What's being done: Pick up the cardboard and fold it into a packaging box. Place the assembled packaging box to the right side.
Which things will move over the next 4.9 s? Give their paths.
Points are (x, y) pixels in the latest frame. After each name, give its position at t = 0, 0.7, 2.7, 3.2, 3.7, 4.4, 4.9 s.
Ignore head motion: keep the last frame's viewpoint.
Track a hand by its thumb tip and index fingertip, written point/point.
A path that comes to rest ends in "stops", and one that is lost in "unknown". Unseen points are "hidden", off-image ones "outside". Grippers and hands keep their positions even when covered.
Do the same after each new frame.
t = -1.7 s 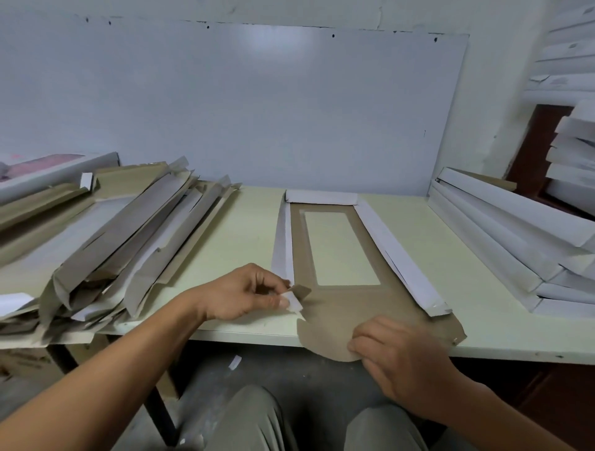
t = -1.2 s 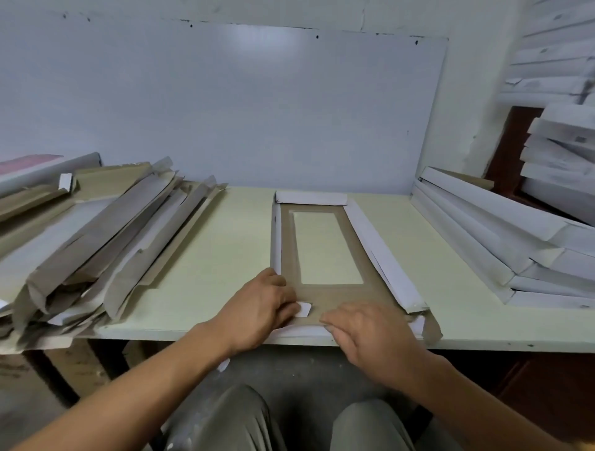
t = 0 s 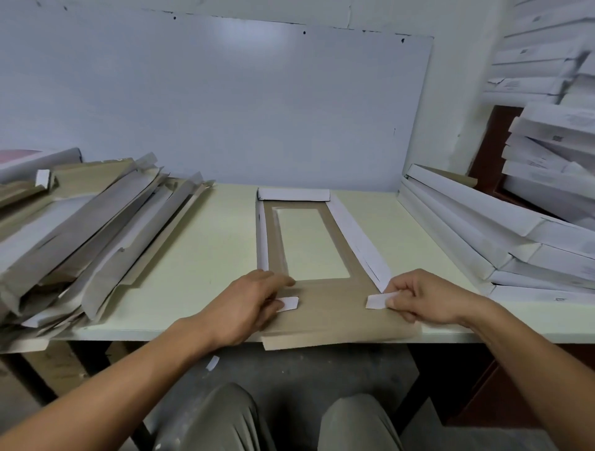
white windowed cardboard box: (313, 249) (312, 251) (492, 172) (503, 190) stops
white windowed cardboard box: (37, 228) (37, 228) (37, 228) (37, 228) (37, 228) (15, 209) outside
left hand: (283, 299)/(292, 289) (277, 301)/(269, 311) (305, 328)/(307, 298) (287, 309)/(288, 272) (61, 192)/(63, 202) (55, 226)/(59, 234) (25, 164)/(21, 158)
right hand: (388, 302)/(390, 308) (392, 291)/(402, 313) (551, 202)/(532, 196) (550, 241)/(534, 235) (448, 252)/(428, 253) (392, 305)/(370, 307) (389, 304)/(374, 310)

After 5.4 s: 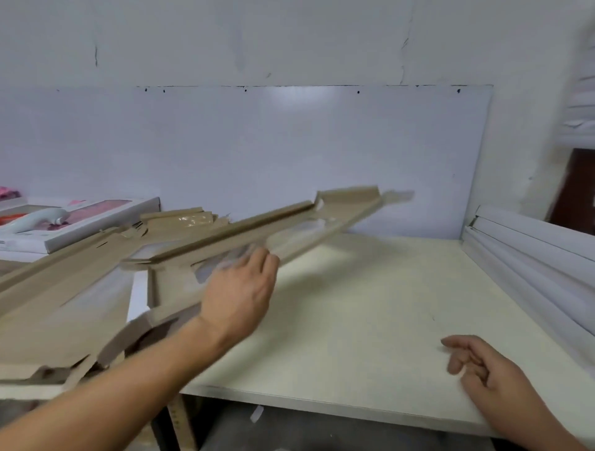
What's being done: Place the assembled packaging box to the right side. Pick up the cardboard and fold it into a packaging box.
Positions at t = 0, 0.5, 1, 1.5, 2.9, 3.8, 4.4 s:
white windowed cardboard box: (251, 249) (370, 317) (384, 332) (382, 332) (385, 339) (389, 333) (410, 332)
left hand: (251, 277)/(263, 270) (317, 387)/(330, 380) (331, 376)/(352, 359) (289, 397)/(285, 347) (396, 400)/(379, 343) (383, 450)/(359, 353) (349, 440)/(359, 438)
right hand: (472, 379)/(443, 351) (433, 386)/(430, 364) (404, 372)/(384, 341) (462, 383)/(464, 342) (372, 362)/(370, 331) (430, 401)/(447, 403) (374, 351)/(355, 351)

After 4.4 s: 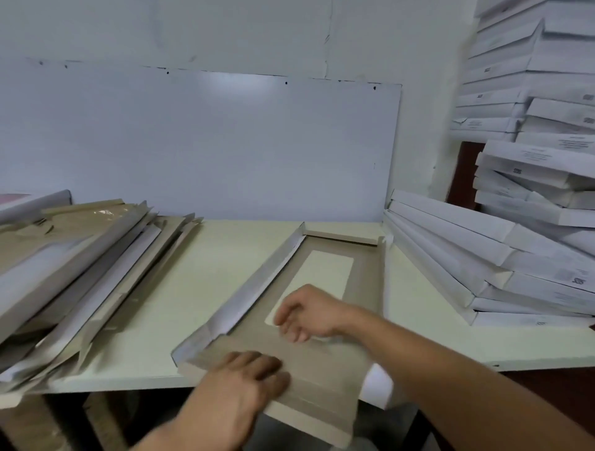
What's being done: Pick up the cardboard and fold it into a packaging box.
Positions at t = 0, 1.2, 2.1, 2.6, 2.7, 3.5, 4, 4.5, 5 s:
white windowed cardboard box: (311, 293) (288, 292) (286, 297) (286, 298) (287, 299) (291, 278) (289, 282) (297, 280) (297, 280)
left hand: (265, 401)/(278, 400) (222, 338)/(221, 303) (273, 325)/(274, 304) (210, 312)/(207, 284) (222, 316)/(223, 285) (256, 373)/(252, 366) (259, 364)/(240, 361) (260, 339)/(260, 329) (262, 340)/(261, 330)
right hand: (296, 322)/(279, 325) (330, 342)/(332, 305) (268, 340)/(274, 309) (366, 325)/(360, 315) (367, 335)/(375, 330) (251, 310)/(260, 329) (327, 348)/(317, 336) (291, 341)/(285, 317) (326, 323)/(331, 332)

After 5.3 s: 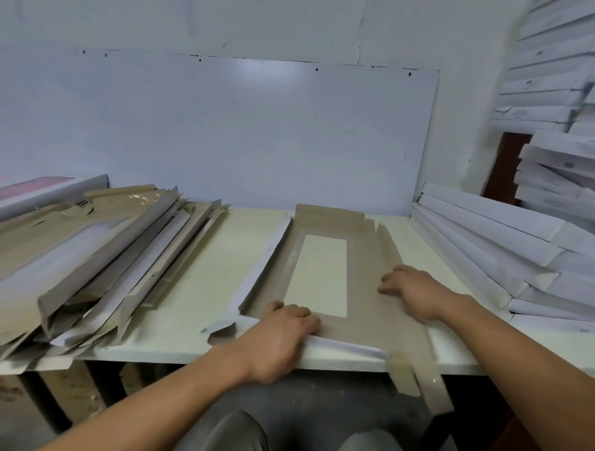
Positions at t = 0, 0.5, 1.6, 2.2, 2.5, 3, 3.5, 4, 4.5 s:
left hand: (294, 340)/(309, 335) (208, 263)/(235, 249) (259, 301)/(288, 299) (337, 387)/(322, 322) (299, 372)/(280, 322) (294, 332)/(290, 332) (321, 335)/(314, 312) (256, 279)/(242, 257) (222, 336)/(262, 306)
right hand: (412, 293)/(379, 292) (338, 319)/(357, 322) (403, 344)/(390, 331) (315, 358)/(311, 313) (363, 355)/(362, 311) (349, 344)/(340, 327) (324, 330)/(312, 303) (356, 309)/(379, 329) (300, 343)/(304, 333)

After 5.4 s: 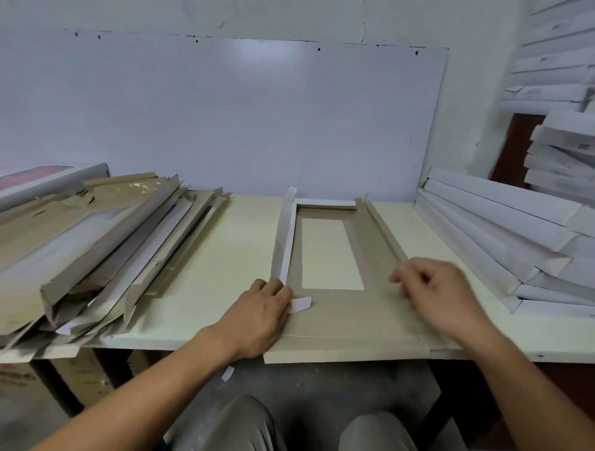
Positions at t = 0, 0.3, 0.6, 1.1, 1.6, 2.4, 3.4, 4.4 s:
white windowed cardboard box: (329, 255) (329, 254) (331, 255) (330, 256) (336, 257) (331, 259) (325, 259) (318, 270)
left hand: (288, 302)/(280, 307) (286, 304)/(281, 308) (284, 303)/(277, 307) (289, 299)/(291, 294) (304, 346)/(301, 303) (296, 288)/(289, 298) (315, 317)/(325, 318) (220, 266)/(248, 258)
right hand: (399, 267)/(391, 282) (410, 278)/(414, 277) (403, 301)/(398, 300) (427, 326)/(403, 327) (394, 314)/(395, 307) (397, 295)/(424, 309) (349, 317)/(369, 329) (352, 308)/(369, 308)

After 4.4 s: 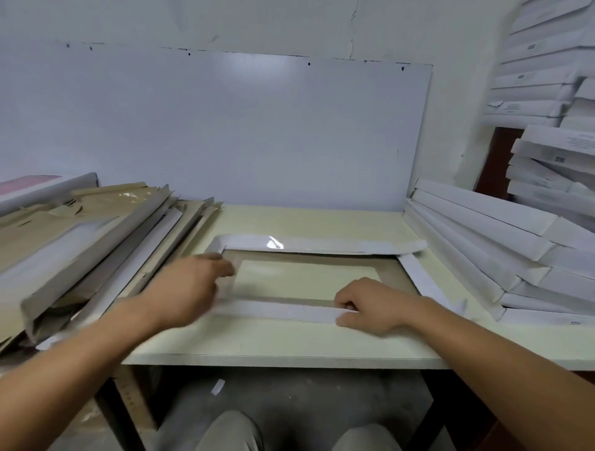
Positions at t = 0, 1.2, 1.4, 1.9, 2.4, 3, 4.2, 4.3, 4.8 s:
white windowed cardboard box: (307, 281) (319, 272) (320, 273) (325, 272) stops
left hand: (207, 278)/(236, 269) (286, 356)/(294, 345) (287, 344)/(277, 349) (293, 315)/(275, 331) (310, 336)/(293, 342) (287, 333)/(302, 323) (289, 304)/(279, 321) (289, 301)/(282, 319) (289, 310)/(293, 313)
right hand: (340, 318)/(357, 319) (363, 373)/(350, 371) (369, 376)/(348, 367) (331, 395)/(311, 383) (407, 320)/(414, 312) (399, 329)/(401, 334) (397, 311)/(421, 337) (397, 308)/(426, 328) (374, 320)/(378, 324)

